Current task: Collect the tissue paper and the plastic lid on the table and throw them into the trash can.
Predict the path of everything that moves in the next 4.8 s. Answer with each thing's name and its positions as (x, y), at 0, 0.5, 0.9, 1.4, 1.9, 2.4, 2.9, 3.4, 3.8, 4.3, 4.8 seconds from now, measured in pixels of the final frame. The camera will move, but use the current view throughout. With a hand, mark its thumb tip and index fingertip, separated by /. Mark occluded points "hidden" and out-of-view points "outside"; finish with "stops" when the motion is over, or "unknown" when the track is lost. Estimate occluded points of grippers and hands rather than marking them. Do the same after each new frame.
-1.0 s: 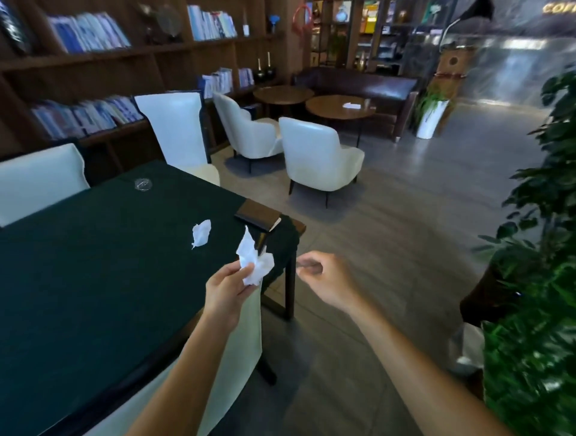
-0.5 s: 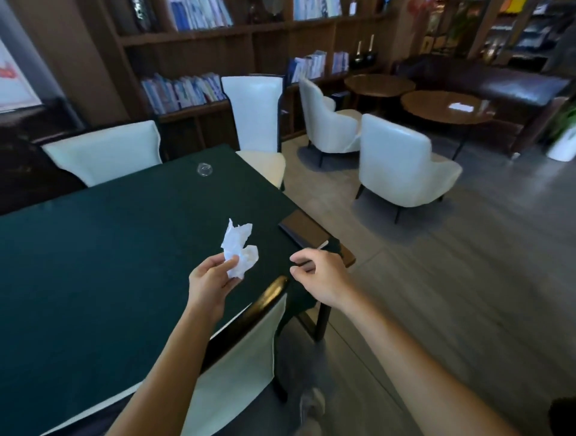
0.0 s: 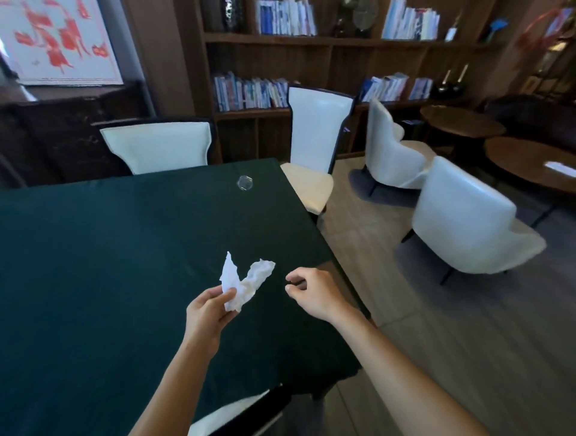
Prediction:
crumpled white tissue: (234, 286) (228, 272) (226, 262) (244, 221) (236, 210) (228, 205) (210, 202) (155, 218) outside hidden hidden
crumpled white tissue: (260, 271) (256, 276) (255, 288) (249, 249) (246, 231) (239, 225) (224, 224) (168, 233) hidden hidden hidden
clear plastic lid: (245, 183) (245, 183) (245, 183) (245, 183) (245, 183) (244, 186) (214, 198) (158, 209) outside hidden hidden
left hand: (235, 293)/(234, 289) (226, 275)/(225, 274) (225, 263)/(224, 264) (247, 229)/(254, 228) (241, 216)/(240, 212) (232, 209)/(231, 208) (218, 210)/(220, 206) (150, 216)/(161, 214) outside unknown
right hand: (289, 287)/(287, 280) (269, 275)/(264, 260) (265, 270)/(259, 276) (252, 225)/(253, 225) (252, 190)/(248, 188) (250, 183)/(246, 179) (227, 193)/(222, 189) (176, 202)/(167, 199) outside unknown

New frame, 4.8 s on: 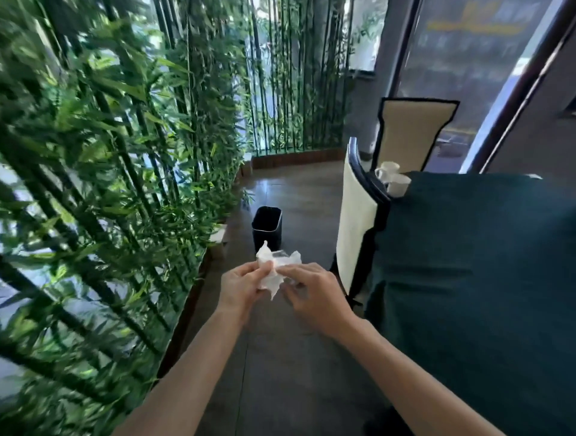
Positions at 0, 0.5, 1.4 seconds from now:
crumpled white tissue: (267, 265) (244, 201) (255, 185)
clear plastic lid: (280, 259) (251, 196) hidden
left hand: (271, 266)/(272, 266) (247, 200)/(245, 201) (253, 187)/(255, 185)
right hand: (286, 284)/(278, 269) (273, 202)/(272, 197) (280, 183)/(280, 185)

